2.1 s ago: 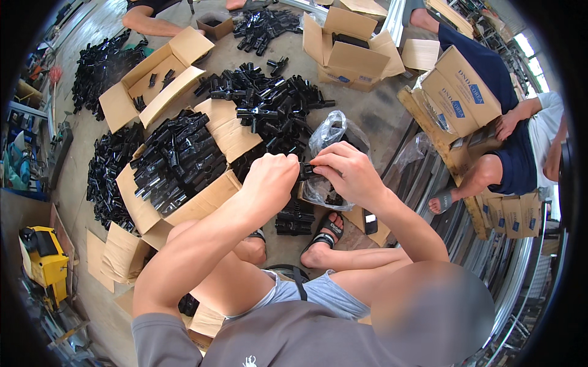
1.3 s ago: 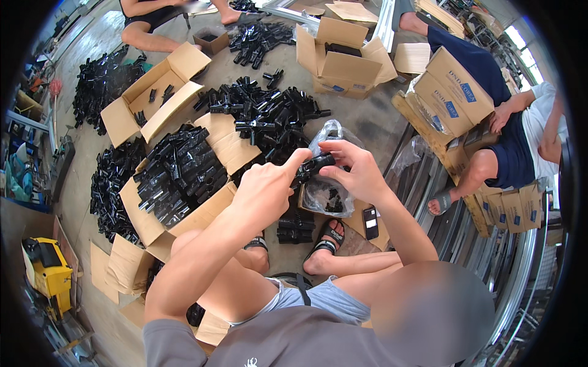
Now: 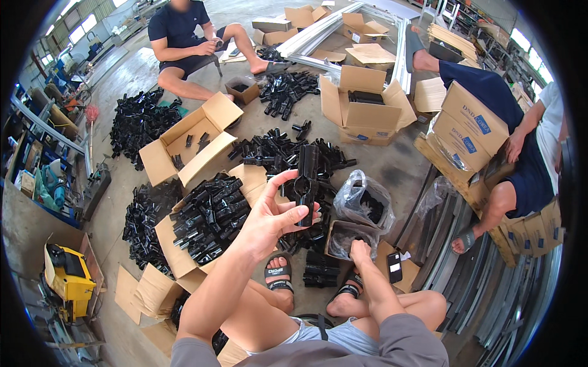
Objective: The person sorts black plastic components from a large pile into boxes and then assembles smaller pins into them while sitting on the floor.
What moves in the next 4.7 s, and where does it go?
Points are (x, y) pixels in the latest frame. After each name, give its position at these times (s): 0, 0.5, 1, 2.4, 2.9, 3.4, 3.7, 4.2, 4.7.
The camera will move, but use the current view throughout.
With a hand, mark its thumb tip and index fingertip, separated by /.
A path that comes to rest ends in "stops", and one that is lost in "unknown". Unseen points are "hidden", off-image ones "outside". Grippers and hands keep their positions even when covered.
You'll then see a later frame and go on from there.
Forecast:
black pipe joint connector: (305, 184) (307, 184) (321, 189) (323, 199) (324, 199) (326, 200) (332, 203) (334, 204) (339, 207)
small metal nut: hidden hidden (341, 182) (334, 197) (336, 198) hidden hidden hidden hidden
left hand: (307, 209)/(295, 174) (308, 211)/(295, 174) (323, 221)/(310, 178) (324, 229)/(313, 186) (324, 228)/(313, 186) (324, 229)/(315, 187) (329, 235)/(321, 192) (330, 236)/(324, 194) (335, 238)/(328, 195)
right hand: (355, 250)/(355, 248) (355, 243)/(355, 240) (348, 187)/(348, 177) (338, 189)/(338, 186) (338, 191)/(341, 183) (344, 185)/(340, 192) (352, 187)/(346, 202) (345, 194)/(348, 197) (354, 200)/(351, 207)

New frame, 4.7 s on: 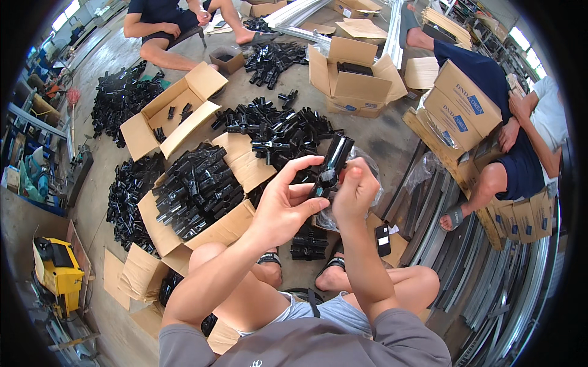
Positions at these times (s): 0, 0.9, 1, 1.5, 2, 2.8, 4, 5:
black pipe joint connector: (330, 171) (325, 176) (321, 177) (318, 193) (315, 190) (306, 193) (292, 154) (270, 132)
left hand: (326, 203)/(318, 158) (318, 209)/(315, 164) (310, 209)/(311, 166) (297, 218)/(306, 173) (297, 214)/(301, 168) (297, 208)/(297, 161) (285, 181)/(270, 170) (271, 157)/(262, 149)
right hand: (346, 163)/(342, 172) (364, 158)/(338, 183) (383, 151)/(359, 170) (365, 180)/(365, 180) (362, 181)/(361, 183) (307, 192)/(306, 187) (348, 185)/(351, 187) (350, 221)/(350, 219)

